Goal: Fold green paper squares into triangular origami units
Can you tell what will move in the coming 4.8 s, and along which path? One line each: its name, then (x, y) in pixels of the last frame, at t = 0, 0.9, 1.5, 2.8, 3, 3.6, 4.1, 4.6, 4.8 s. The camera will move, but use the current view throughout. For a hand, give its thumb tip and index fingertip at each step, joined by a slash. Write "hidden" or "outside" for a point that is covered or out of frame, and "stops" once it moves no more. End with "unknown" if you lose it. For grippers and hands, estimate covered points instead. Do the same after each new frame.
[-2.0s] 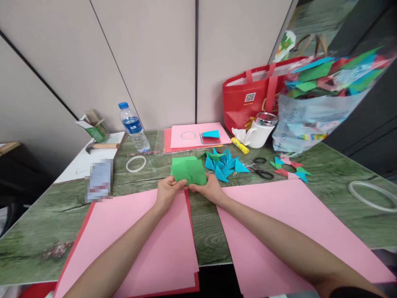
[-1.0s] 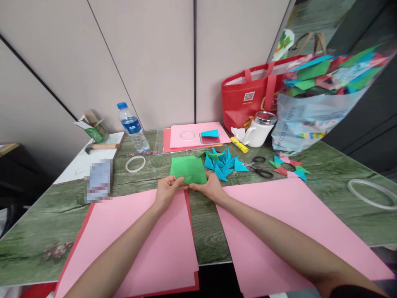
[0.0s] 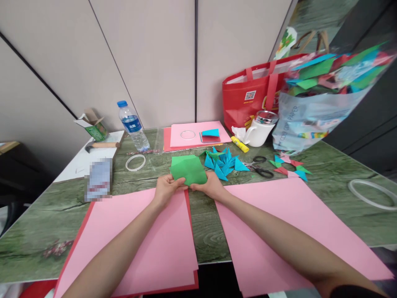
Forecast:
left hand: (186, 179)/(185, 178) (186, 179)/(182, 180) (190, 185)/(185, 176) (185, 178)/(183, 168) (186, 180)/(188, 173) (182, 177)/(184, 170) (189, 184)/(187, 173) stops
right hand: (191, 187)/(193, 183) (192, 186)/(191, 181) (190, 185)/(192, 184) (199, 175)/(197, 174) (199, 174)/(194, 172) (190, 184)/(191, 182) (193, 178)/(198, 174) stops

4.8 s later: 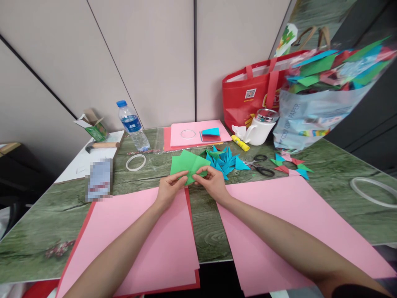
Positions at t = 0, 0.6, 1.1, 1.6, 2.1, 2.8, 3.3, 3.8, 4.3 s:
left hand: (188, 180)/(188, 173) (191, 183)/(190, 176) (190, 183)/(188, 173) (190, 182)/(188, 174) (188, 181)/(186, 172) (185, 179)/(183, 170) (186, 180)/(186, 172) (184, 179)/(184, 171) (181, 174)/(176, 163)
right hand: (194, 176)/(197, 174) (194, 176)/(196, 177) (194, 177)/(205, 175) (193, 180)/(200, 172) (195, 178)/(203, 168) (198, 173)/(204, 164) (195, 176)/(200, 167) (199, 173)/(201, 161) (196, 177)/(194, 170)

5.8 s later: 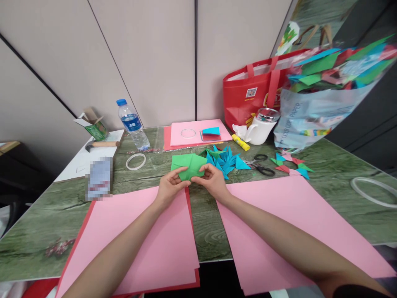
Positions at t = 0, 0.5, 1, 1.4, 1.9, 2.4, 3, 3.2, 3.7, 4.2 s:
left hand: (191, 183)/(188, 168) (191, 182)/(188, 170) (192, 183)/(189, 170) (192, 183)/(192, 175) (192, 183)/(192, 173) (193, 184)/(191, 174) (190, 183)/(191, 176) stops
right hand: (193, 180)/(201, 173) (193, 177)/(200, 172) (194, 175)/(200, 172) (194, 176)/(206, 169) (195, 174)/(202, 173) (195, 173)/(200, 172) (194, 178)/(201, 173) (198, 176)/(204, 169) (192, 183)/(203, 158) (195, 177)/(197, 160)

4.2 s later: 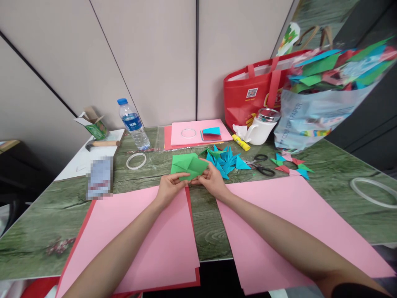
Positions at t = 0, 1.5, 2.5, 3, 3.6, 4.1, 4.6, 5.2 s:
left hand: (189, 182)/(190, 176) (190, 177)/(185, 186) (192, 179)/(186, 186) (192, 180)/(187, 185) (188, 174)/(188, 182) (191, 178)/(185, 184) stops
right hand: (195, 177)/(198, 160) (196, 176)/(191, 168) stops

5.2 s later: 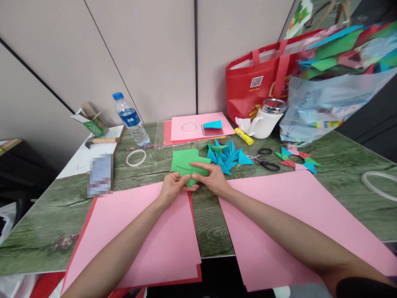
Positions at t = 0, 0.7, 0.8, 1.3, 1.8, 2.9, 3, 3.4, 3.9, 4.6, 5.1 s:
green origami paper: (193, 169) (193, 168) (193, 168) (193, 166) (189, 166) (187, 166) stops
left hand: (192, 177)/(186, 180) (194, 178)/(185, 178) (195, 179)/(185, 178) (191, 178)/(184, 181) (185, 170)/(176, 153) (190, 186)/(188, 159) (189, 183)/(187, 159) (187, 175)/(186, 161) stops
right hand: (193, 175)/(191, 164) (194, 173)/(193, 162) (195, 172)/(194, 161) (203, 163)/(201, 160) (199, 168)/(195, 166) (194, 180)/(195, 174) (195, 180)/(195, 174) (195, 176)/(199, 174) (194, 176)/(197, 172) stops

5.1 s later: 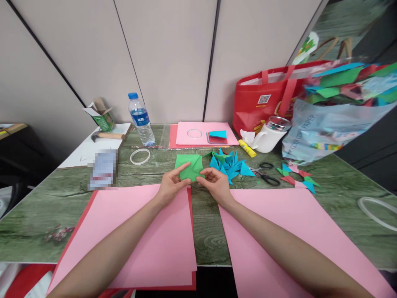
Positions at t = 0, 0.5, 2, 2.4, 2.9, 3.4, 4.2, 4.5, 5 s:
left hand: (192, 180)/(190, 164) (192, 180)/(189, 163) (191, 184)/(191, 165) (191, 179)/(191, 164) (186, 173)/(183, 165) (186, 175)/(190, 170) (191, 179)/(193, 174) (191, 180)/(192, 177) (191, 178)/(190, 177)
right hand: (198, 179)/(202, 175) (199, 180)/(201, 172) (196, 181)/(201, 173) (200, 176)/(201, 171) (202, 175)/(200, 170) (205, 173)/(203, 170) (200, 182)/(196, 178) (197, 183)/(198, 180) (198, 178)/(202, 180)

